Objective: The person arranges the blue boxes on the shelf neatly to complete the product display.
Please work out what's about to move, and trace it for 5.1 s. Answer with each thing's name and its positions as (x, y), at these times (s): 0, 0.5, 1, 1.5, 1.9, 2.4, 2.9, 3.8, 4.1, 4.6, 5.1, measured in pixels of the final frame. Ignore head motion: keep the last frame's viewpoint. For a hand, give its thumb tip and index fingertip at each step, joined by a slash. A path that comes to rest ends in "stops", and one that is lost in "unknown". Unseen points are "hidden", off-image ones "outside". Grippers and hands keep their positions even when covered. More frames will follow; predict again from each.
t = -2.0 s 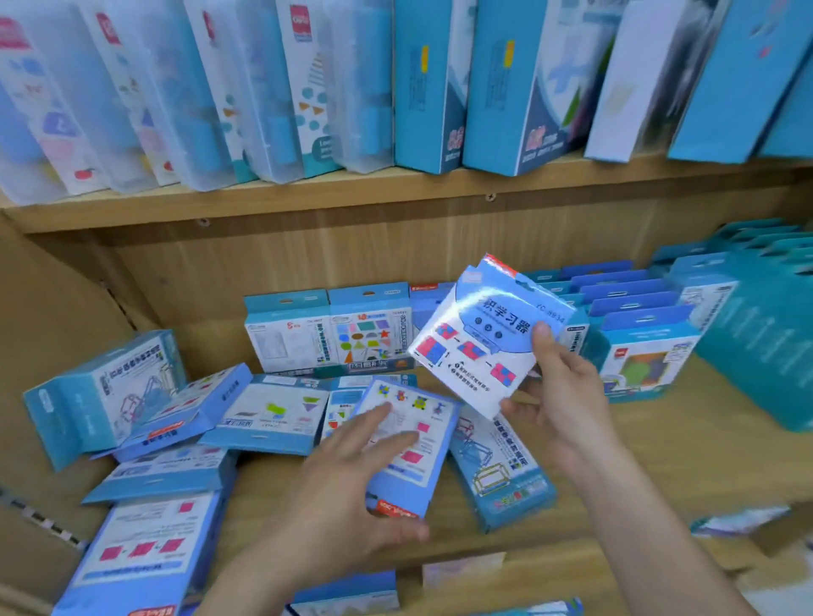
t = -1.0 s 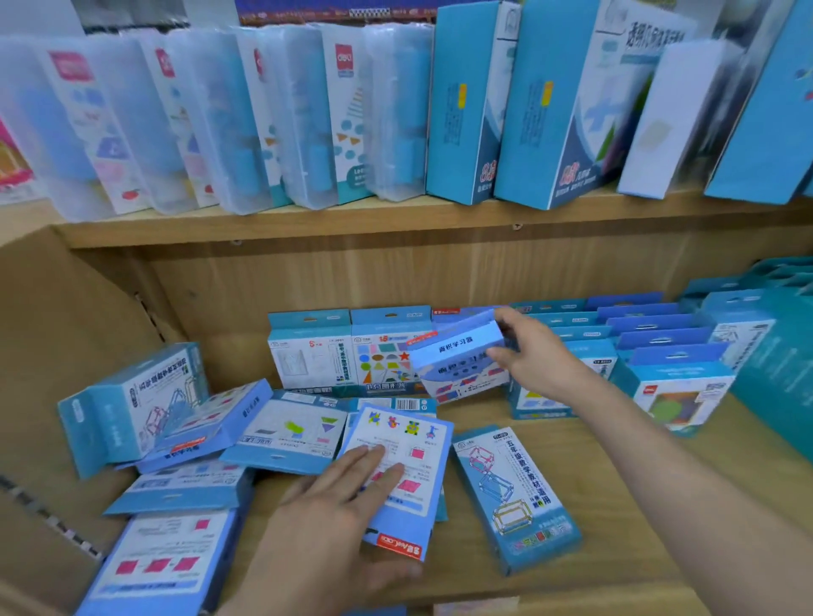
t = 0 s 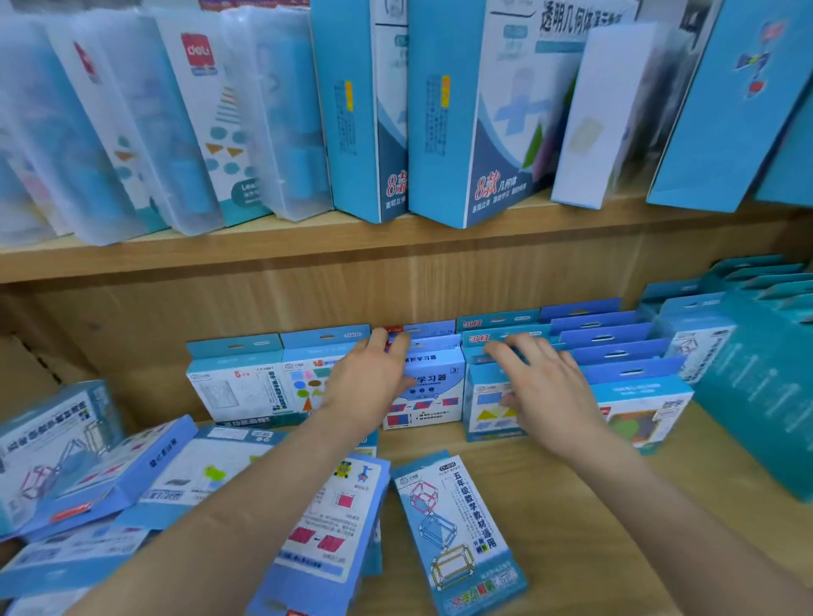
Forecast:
blue-and-white area learner box with red squares: (427, 386) (406, 375) stops
blue-and-white area learner box with red squares: (328, 531) (328, 531) (311, 535) (324, 423) (337, 456) (421, 366) (424, 401) stops
left hand: (412, 371)/(401, 328) (395, 366)/(394, 311) (268, 615)/(301, 520) (278, 461)/(266, 400) (300, 488)/(287, 431) (379, 399)/(373, 360) (387, 432)/(371, 432) (399, 410)/(376, 410) (421, 523)/(425, 497) (457, 587)/(456, 564) outside/(460, 572)
right hand: (514, 414)/(492, 354) (495, 400)/(478, 322) (356, 599)/(328, 493) (360, 420)/(349, 401) (363, 439)/(372, 404) (442, 362)/(453, 322) (450, 391)/(440, 347) (494, 493)/(498, 419) (474, 601)/(470, 488) (483, 551)/(474, 510) (494, 555)/(482, 534)

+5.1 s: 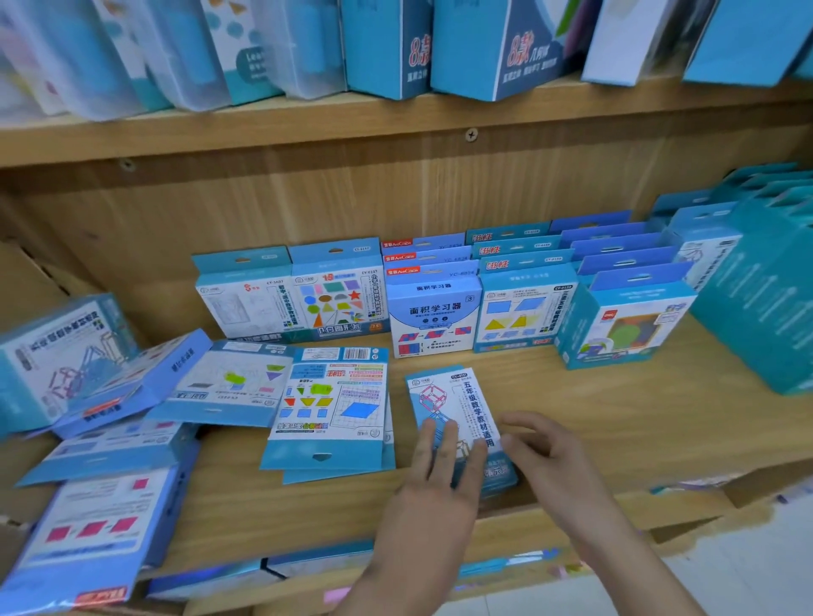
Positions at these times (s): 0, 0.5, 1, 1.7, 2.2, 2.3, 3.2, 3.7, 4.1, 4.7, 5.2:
teal box with wireframe cuboids: (459, 428) (471, 465) (500, 458) (699, 397) (785, 268) (756, 246) (712, 268) stops
teal box with yellow triangles and blue quadrilaterals: (330, 408) (330, 408) (330, 408) (330, 408) (330, 408) (330, 408) (330, 408) (330, 408) (330, 408) (331, 402) (384, 334)
left hand: (438, 543)/(469, 457) (501, 534)/(475, 461) (479, 489)/(479, 451) (733, 418)/(698, 391) outside (796, 220)/(798, 194) (712, 262)/(696, 213) (731, 227)/(739, 201) (455, 347)/(458, 337) (300, 452)/(316, 417) (314, 372)/(310, 326)
right hand: (502, 440)/(492, 423) (501, 495)/(501, 481) (539, 515)/(539, 470) outside/(758, 402) (788, 360)/(777, 334) (789, 344)/(772, 323) (749, 279)/(776, 243) (768, 272)/(780, 241) (575, 333)/(585, 322) (359, 454)/(348, 392) (404, 331)/(401, 327)

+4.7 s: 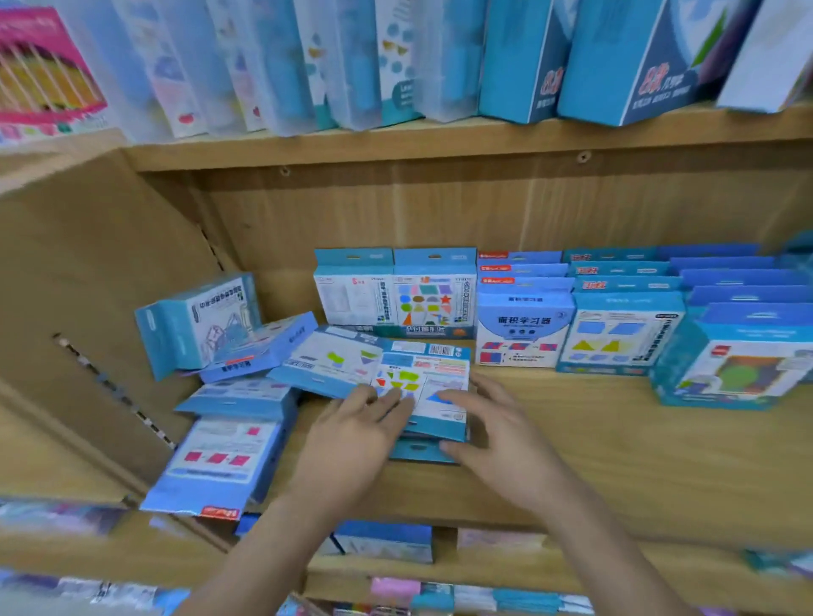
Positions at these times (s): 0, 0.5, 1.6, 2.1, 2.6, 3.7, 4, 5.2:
teal box with yellow triangles and blue quadrilaterals: (419, 391) (484, 333) (616, 358) (619, 351) (625, 350) (617, 352) stops
teal-and-white function ruler box: (417, 448) (417, 448) (417, 448) (417, 448) (417, 448) (467, 420) (483, 425) (436, 294)
blue box with colorful geometric shapes: (330, 361) (330, 361) (330, 361) (330, 361) (330, 361) (330, 361) (330, 361) (347, 367)
left hand: (389, 429)/(405, 402) (423, 352)/(419, 315) (591, 380)/(574, 353) (592, 355)/(567, 348) (586, 363)/(569, 353) (438, 338)/(405, 309) (457, 368)/(453, 353) (355, 334)/(350, 332)
right hand: (440, 443)/(436, 384) (503, 332)/(500, 328) (733, 372)/(759, 321) (732, 391)/(736, 336) (712, 381)/(713, 334) (495, 396)/(490, 370) (519, 391)/(505, 375) (446, 292)/(452, 255)

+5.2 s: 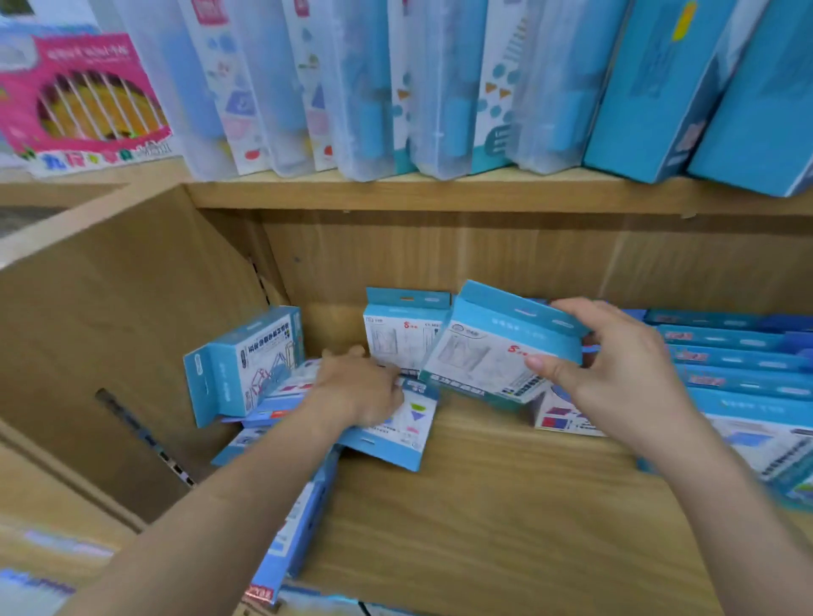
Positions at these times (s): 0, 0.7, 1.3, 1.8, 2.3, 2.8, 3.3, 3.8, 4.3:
teal-and-white function ruler box: (499, 349) (409, 349) (401, 345) (391, 344) stops
teal box with wireframe cuboids: (249, 363) (249, 363) (277, 330) (268, 327) (217, 313) (317, 375) (430, 478) outside hidden
blue box with colorful geometric shapes: (391, 419) (390, 460) (391, 450) stops
left hand: (401, 382)/(394, 375) (384, 399)/(393, 396) (273, 360)/(284, 320) (283, 349)/(299, 298) (226, 353)/(150, 258) (283, 417)/(308, 375) (403, 503)/(392, 427) outside outside
right hand: (522, 358)/(531, 317) (410, 344)/(421, 306) (354, 349)/(359, 301) (312, 370)/(312, 307) (275, 347)/(278, 305) (376, 351)/(367, 345) (497, 431)/(459, 404) outside outside

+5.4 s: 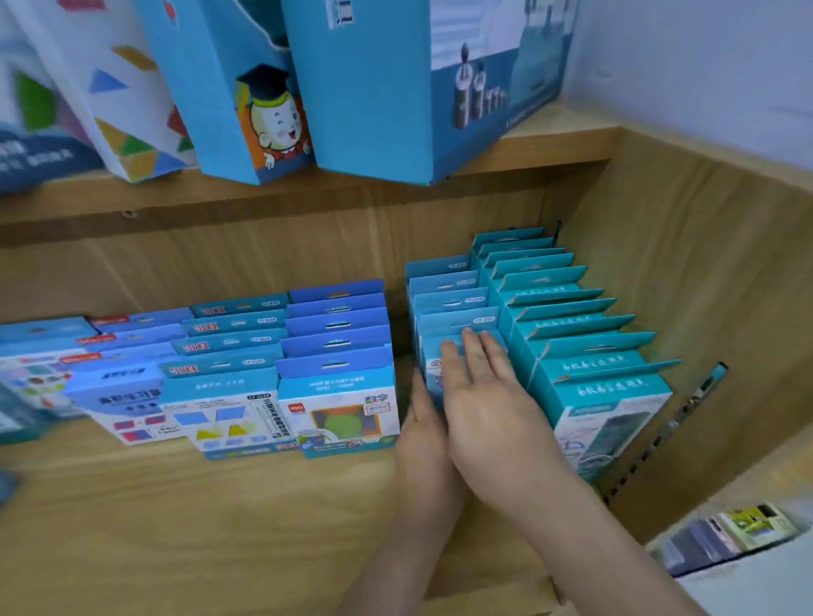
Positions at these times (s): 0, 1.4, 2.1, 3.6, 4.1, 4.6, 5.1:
teal box with wireframe cuboids: (457, 356) (475, 380) (481, 405) hidden hidden hidden hidden
blue box with colorful geometric shapes: outside outside outside outside outside outside (29, 398)
left hand: (512, 439)/(452, 365) (452, 376)/(440, 333) (337, 431)/(362, 400) outside outside outside outside
right hand: (459, 404)/(463, 345) (551, 431)/(545, 358) (483, 414)/(472, 355) outside outside outside outside

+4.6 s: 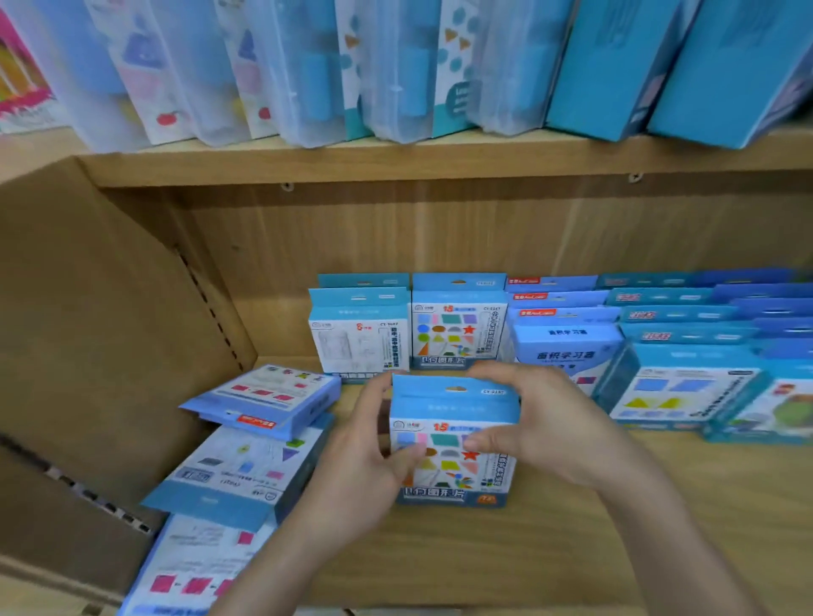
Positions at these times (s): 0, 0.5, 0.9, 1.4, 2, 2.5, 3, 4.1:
blue box with colorful geometric shapes: (452, 441) (461, 341) (458, 344) (458, 340) (458, 339) (475, 326) stops
blue box with colorful geometric shapes: (241, 467) (241, 467) (241, 467) (241, 467) (241, 467) (241, 467) (229, 472) (312, 539)
left hand: (420, 445)/(416, 384) (366, 356)/(359, 312) (355, 337)/(326, 267) (355, 333)/(340, 277) (348, 338)/(323, 268) (233, 419)/(249, 413) outside/(225, 596) outside/(180, 588)
right hand: (456, 445)/(453, 377) (460, 344)/(479, 301) (465, 340)/(473, 291) (467, 332)/(459, 273) (482, 329)/(464, 278) (368, 377)/(363, 348) (263, 537)/(250, 475) (384, 456)/(363, 468)

